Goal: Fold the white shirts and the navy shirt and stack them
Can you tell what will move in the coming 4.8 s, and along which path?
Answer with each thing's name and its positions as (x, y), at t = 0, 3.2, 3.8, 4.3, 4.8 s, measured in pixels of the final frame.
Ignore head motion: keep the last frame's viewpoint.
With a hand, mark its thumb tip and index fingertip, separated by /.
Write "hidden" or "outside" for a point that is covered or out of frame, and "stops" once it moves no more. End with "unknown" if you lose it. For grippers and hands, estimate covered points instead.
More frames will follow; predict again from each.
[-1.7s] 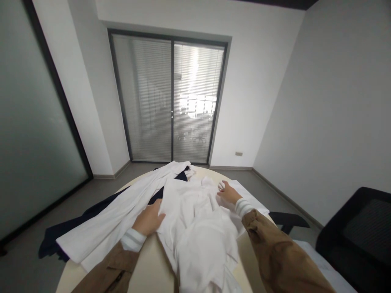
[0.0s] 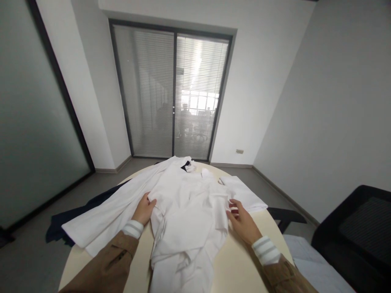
white long-sleeved shirt: (188, 228) (199, 243) (196, 244) (197, 233) (197, 221)
left hand: (156, 198)/(154, 193) (142, 221)/(151, 211) (134, 224)/(139, 218) (166, 173)/(162, 168) (180, 178)/(180, 174)
right hand: (228, 209)/(229, 200) (253, 238)/(244, 212) (265, 246)/(258, 242) (236, 179)/(241, 178) (225, 185)/(225, 185)

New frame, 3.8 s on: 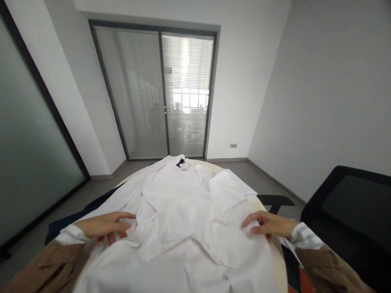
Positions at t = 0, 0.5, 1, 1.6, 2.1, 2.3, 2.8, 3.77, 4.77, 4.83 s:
white long-sleeved shirt: (189, 232) (192, 224) (193, 214) (189, 208) (192, 209) (192, 210) (193, 210) (185, 205) (190, 217) (191, 218)
left hand: (131, 220)/(136, 216) (159, 172)/(156, 168) (174, 176)/(173, 172) (164, 168)/(166, 164) (176, 179)/(182, 178) (181, 171)/(180, 178) (181, 175)/(186, 173) (164, 159)/(163, 158) (171, 209)/(166, 208) (168, 216)/(166, 214)
right hand: (250, 226)/(246, 224) (226, 171)/(231, 170) (217, 178)/(217, 178) (217, 167)/(217, 166) (213, 176)/(213, 175) (215, 177)/(210, 173) (209, 171)/(203, 168) (206, 166)/(205, 159) (219, 173)/(226, 163) (219, 177)/(227, 164)

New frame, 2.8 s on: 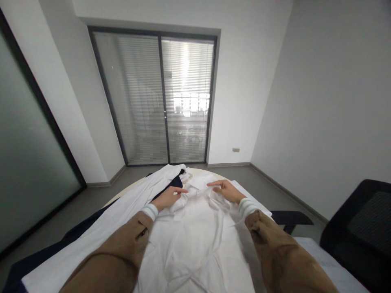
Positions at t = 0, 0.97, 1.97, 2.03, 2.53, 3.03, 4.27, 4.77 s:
white long-sleeved shirt: (195, 243) (185, 232) (193, 253) (193, 254) (193, 255) (191, 252) (196, 267) (195, 271)
left hand: (180, 194)/(187, 191) (160, 174)/(160, 172) (167, 244)/(161, 242) (163, 255)/(162, 250) (151, 239)/(151, 243) (146, 238)/(145, 236) (148, 241)/(147, 236) (149, 244)/(150, 238)
right hand: (214, 189)/(207, 185) (210, 181)/(208, 171) (226, 191)/(233, 177) (226, 195)/(234, 178) (237, 192)/(237, 184) (236, 206)/(241, 187) (260, 284)/(262, 278) (249, 284)/(256, 283)

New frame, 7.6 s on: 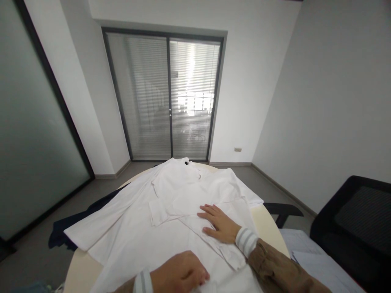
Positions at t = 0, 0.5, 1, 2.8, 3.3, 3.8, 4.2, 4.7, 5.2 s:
left hand: (204, 276)/(206, 281) outside outside unknown
right hand: (204, 232)/(198, 216) (206, 236)/(199, 218) (206, 234)/(199, 219) (207, 238)/(197, 219) (200, 226)/(199, 218) (181, 213)/(182, 200) stops

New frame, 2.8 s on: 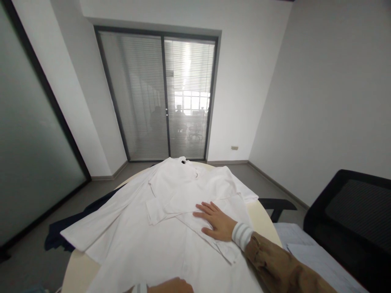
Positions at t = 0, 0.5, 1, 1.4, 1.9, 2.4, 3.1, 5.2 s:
white long-sleeved shirt: (185, 228) (186, 229) (182, 227) (184, 225) (185, 224) (184, 224) (182, 221) (188, 212)
right hand: (203, 233)/(194, 215) (197, 222)/(195, 214) (178, 210)/(179, 197) (179, 211)/(180, 197) (180, 210)/(180, 197) (179, 213)/(179, 198) (173, 200)/(172, 191) unknown

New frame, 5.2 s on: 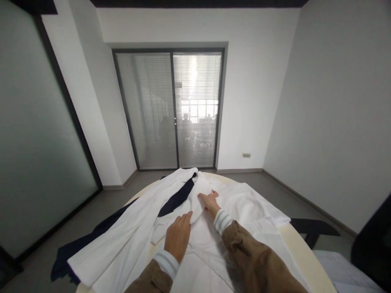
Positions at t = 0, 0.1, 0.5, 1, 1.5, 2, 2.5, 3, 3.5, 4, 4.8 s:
white long-sleeved shirt: (208, 240) (208, 240) (208, 245) (213, 247) (218, 248) (218, 246) (217, 248) (216, 248) (215, 245) (216, 244) (208, 235)
left hand: (184, 225)/(192, 213) (187, 226)/(192, 216) (185, 226)/(187, 221) (167, 255)/(169, 252) (197, 282)/(208, 262) outside outside outside outside (186, 222)/(186, 216) (188, 225)/(194, 216)

